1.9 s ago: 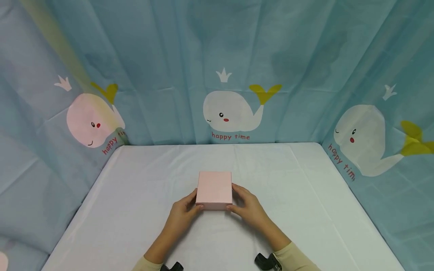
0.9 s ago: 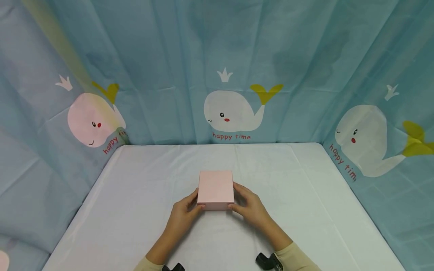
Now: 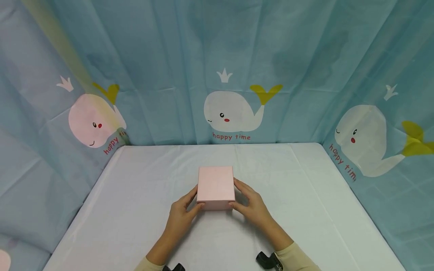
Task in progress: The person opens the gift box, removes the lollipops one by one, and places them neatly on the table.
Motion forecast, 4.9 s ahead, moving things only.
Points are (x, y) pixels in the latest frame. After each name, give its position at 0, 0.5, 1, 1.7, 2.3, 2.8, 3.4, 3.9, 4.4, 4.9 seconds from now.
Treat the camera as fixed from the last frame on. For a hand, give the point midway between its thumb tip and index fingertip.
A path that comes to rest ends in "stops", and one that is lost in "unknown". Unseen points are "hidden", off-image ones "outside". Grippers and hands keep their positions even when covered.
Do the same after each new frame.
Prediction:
pink square box lid: (216, 184) (217, 183) (216, 182) (218, 183) (219, 183) (217, 183) (216, 182) (213, 181) (204, 178) (182, 184)
left hand: (197, 196) (197, 196) (195, 196) (195, 197) (195, 197) (194, 195) (194, 195) (193, 196) (185, 191) (162, 197)
right hand: (226, 194) (228, 192) (228, 192) (230, 192) (232, 190) (234, 189) (232, 190) (229, 194) (221, 192) (197, 195)

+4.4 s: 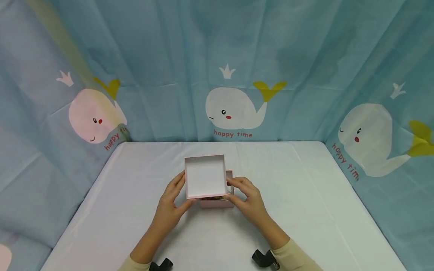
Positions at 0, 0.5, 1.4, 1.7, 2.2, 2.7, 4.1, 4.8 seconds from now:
pink square box lid: (205, 176) (183, 182) (153, 189) (154, 191) (159, 196) stops
left hand: (185, 189) (162, 194) (131, 200) (130, 203) (137, 208) (136, 206) (174, 192) (196, 193)
right hand: (222, 190) (197, 193) (165, 200) (162, 205) (166, 207) (164, 207) (186, 195) (203, 177)

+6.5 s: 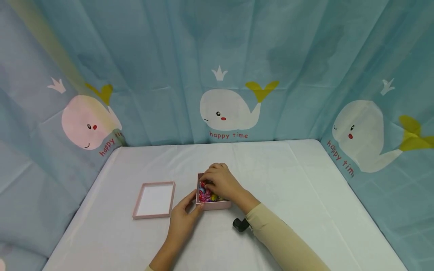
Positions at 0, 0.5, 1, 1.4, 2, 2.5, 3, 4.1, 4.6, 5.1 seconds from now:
red lollipop: (203, 184) (211, 173) (223, 173) (233, 167) (243, 170) (244, 175) (245, 175) hidden (245, 176) (245, 176)
right hand: (197, 185) (204, 175) (217, 175) (228, 168) (238, 170) (239, 175) (240, 176) (223, 174) (203, 185) (198, 193)

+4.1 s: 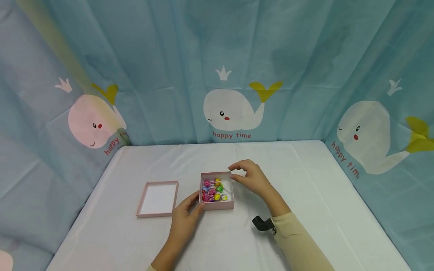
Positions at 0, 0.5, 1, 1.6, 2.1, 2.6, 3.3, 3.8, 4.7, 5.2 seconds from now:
pink lollipop: (205, 196) (205, 196) (205, 196) (205, 198) (205, 197) (205, 197) (205, 197) (205, 188) (229, 182) (251, 169)
right hand: (226, 173) (206, 184) (201, 193) (201, 196) (200, 198) (200, 198) (200, 199) (201, 189) (223, 184) (246, 171)

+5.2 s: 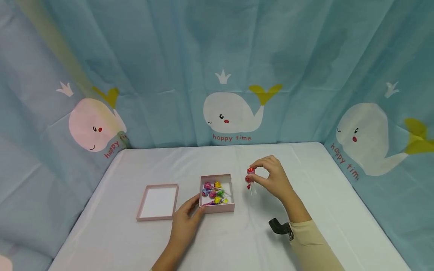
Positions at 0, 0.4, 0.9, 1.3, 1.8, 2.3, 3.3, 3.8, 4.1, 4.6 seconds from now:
pink lollipop: (251, 171) (261, 169) (261, 174) stops
right hand: (246, 174) (256, 170) (257, 175) (257, 176) (258, 174) (253, 169) (210, 175) (205, 182) (204, 189) (204, 194)

